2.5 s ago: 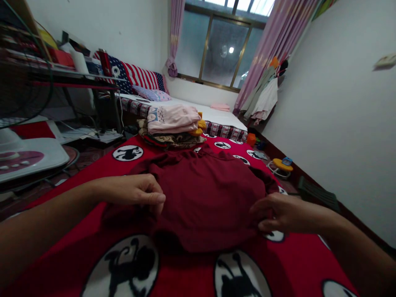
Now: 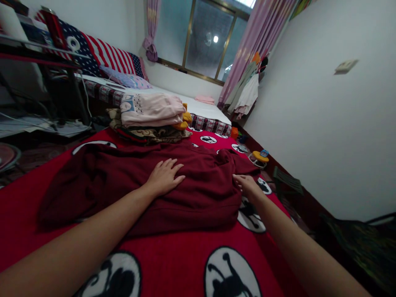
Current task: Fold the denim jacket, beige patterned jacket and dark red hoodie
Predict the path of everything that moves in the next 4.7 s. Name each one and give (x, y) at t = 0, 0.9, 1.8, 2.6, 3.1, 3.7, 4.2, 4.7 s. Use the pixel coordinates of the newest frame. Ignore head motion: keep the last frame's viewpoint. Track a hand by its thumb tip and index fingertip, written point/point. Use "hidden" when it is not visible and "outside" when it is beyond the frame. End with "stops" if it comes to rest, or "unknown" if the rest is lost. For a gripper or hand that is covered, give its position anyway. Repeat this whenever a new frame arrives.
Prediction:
dark red hoodie: (170, 190) (172, 190) (170, 173) (170, 172) (174, 175) (181, 193) (183, 203) (179, 199)
left hand: (185, 177)/(183, 166) (184, 176)/(182, 166) (183, 183)/(191, 180) (181, 177)/(184, 175) (182, 202)/(191, 178) (91, 232)/(105, 243) (199, 213)/(205, 197) (205, 215)/(211, 197)
right hand: (232, 176)/(232, 178) (250, 174)/(244, 174) (233, 180)/(237, 167) (226, 182)/(227, 175) (255, 179)/(249, 173) (285, 215)/(276, 210) (221, 179)/(224, 163) (248, 168)/(250, 166)

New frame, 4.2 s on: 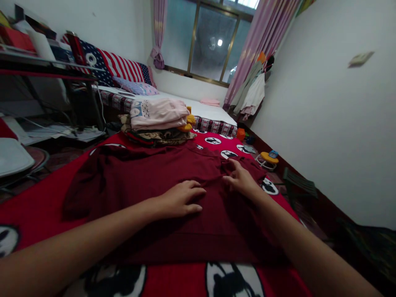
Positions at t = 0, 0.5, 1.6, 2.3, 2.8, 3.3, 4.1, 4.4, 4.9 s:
dark red hoodie: (186, 200) (183, 197) (194, 173) (192, 179) stops
left hand: (201, 210)/(207, 195) (208, 213)/(214, 195) (184, 139)/(185, 138) (194, 153)/(189, 147) (193, 157)/(189, 150) (186, 163)/(186, 156) stops
right hand: (224, 178)/(227, 162) (252, 168)/(254, 165) (227, 147)/(230, 142) (210, 158)/(213, 154) (209, 159)/(213, 153) (212, 169)/(215, 161) (213, 169)/(216, 162) stops

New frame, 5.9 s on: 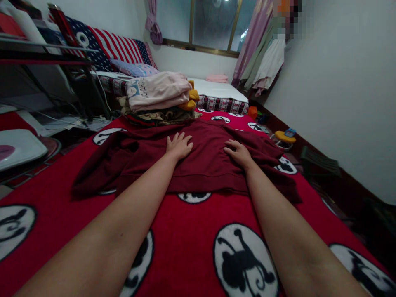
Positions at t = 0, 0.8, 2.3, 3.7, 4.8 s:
dark red hoodie: (198, 159) (198, 159) (198, 159) (198, 159) (205, 186)
left hand: (192, 143)/(191, 136) (195, 143)/(192, 135) (120, 190)/(152, 175) (161, 146)/(163, 131) (192, 148)/(191, 140)
right hand: (223, 149)/(224, 143) (224, 149)/(223, 144) (234, 184)/(225, 167) (244, 170)/(238, 159) (264, 153)/(268, 149)

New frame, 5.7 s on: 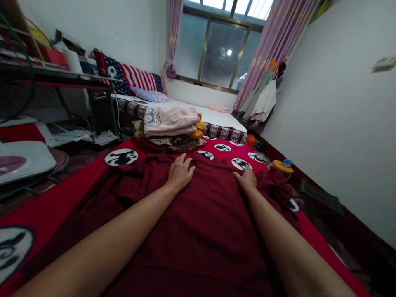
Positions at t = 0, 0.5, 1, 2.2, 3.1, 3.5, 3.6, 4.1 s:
dark red hoodie: (198, 214) (198, 217) (194, 220) (216, 223) (227, 220) (233, 224) (232, 226) (234, 227)
left hand: (193, 167)/(192, 160) (174, 159)/(179, 157) (184, 166)/(182, 159) (170, 117)/(165, 120) (197, 287)/(196, 220) (180, 250)/(183, 241) (176, 248)/(180, 241) (167, 268)/(179, 264)
right hand: (234, 171)/(244, 164) (243, 171)/(243, 168) (203, 187)/(204, 176) (178, 226)/(168, 223) (210, 176)/(212, 170) (268, 167)/(280, 158) (258, 171)/(259, 153) (242, 180)/(235, 176)

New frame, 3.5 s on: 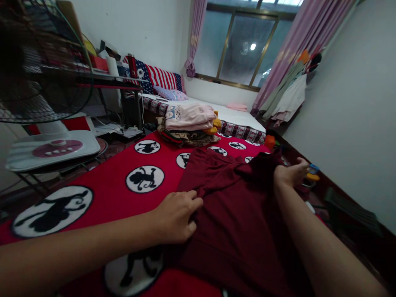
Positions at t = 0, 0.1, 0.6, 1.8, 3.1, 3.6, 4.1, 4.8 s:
dark red hoodie: (241, 214) (240, 216) (241, 216) (236, 205) (238, 222) (240, 224) (243, 226) (242, 219)
left hand: (192, 221)/(195, 216) (189, 218)/(193, 214) (183, 226)/(193, 225) (225, 199)/(226, 184) (222, 188)/(221, 176) (225, 166)/(225, 159) (223, 149)/(221, 150) (211, 249)/(203, 243)
right hand: (283, 166)/(298, 157) (272, 168)/(274, 151) (254, 174)/(247, 170) (215, 154)/(215, 150) (232, 176)/(229, 171) (232, 218)/(215, 206) (239, 190)/(234, 195) (237, 238)/(222, 237)

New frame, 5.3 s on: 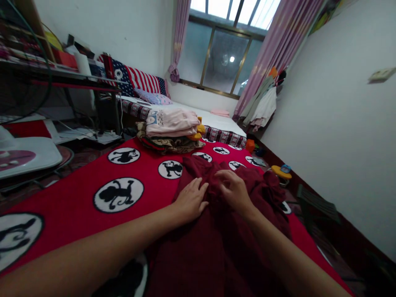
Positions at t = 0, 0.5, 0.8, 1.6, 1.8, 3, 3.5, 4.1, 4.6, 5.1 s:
dark red hoodie: (226, 223) (225, 214) (225, 212) (225, 209) (224, 212) (228, 232) (227, 231) (224, 228) (218, 230) (219, 230)
left hand: (207, 201)/(208, 185) (211, 203)/(204, 181) (211, 203)/(207, 186) (211, 203)/(209, 186) (211, 203)/(210, 187) (210, 202)/(210, 187) (214, 202)/(210, 187) (176, 166)/(165, 156) (175, 164)/(174, 159) (163, 155)/(163, 150)
right hand: (222, 182)/(214, 177) (224, 170)/(221, 170) (200, 154)/(200, 154) (191, 154)/(192, 155) (192, 153)/(194, 153) (267, 165)/(261, 166) unknown

